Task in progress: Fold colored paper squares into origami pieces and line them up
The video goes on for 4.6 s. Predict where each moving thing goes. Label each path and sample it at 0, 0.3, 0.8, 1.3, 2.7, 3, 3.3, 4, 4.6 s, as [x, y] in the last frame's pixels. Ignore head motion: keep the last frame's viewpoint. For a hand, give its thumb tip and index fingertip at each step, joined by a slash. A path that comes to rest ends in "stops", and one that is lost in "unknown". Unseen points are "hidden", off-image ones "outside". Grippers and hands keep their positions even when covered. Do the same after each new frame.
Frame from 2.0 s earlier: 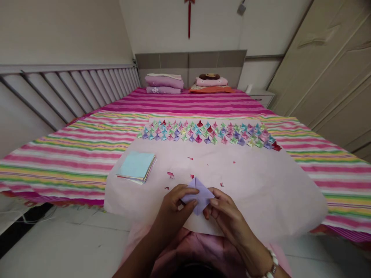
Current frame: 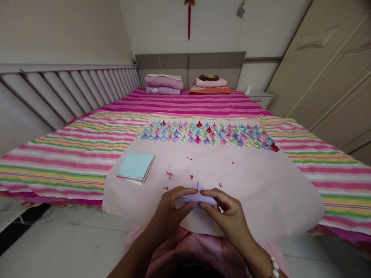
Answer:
purple folded paper: [199, 198] [198, 199] [195, 203] [195, 206] [201, 206] [201, 207] [202, 207] [201, 207] [200, 196]
left hand: [197, 203]/[198, 192] [196, 200]/[199, 198] [196, 199]/[194, 201] [193, 190]/[193, 189] [198, 205]/[187, 213] [197, 204]/[187, 212] [198, 205]/[187, 213] [197, 205]/[189, 212] [199, 196]/[192, 183]
right hand: [202, 203]/[199, 194] [201, 200]/[197, 195] [199, 201]/[199, 205] [197, 201]/[203, 209] [203, 194]/[207, 209] [204, 195]/[206, 210] [205, 193]/[209, 210] [203, 199]/[204, 204] [200, 194]/[199, 200]

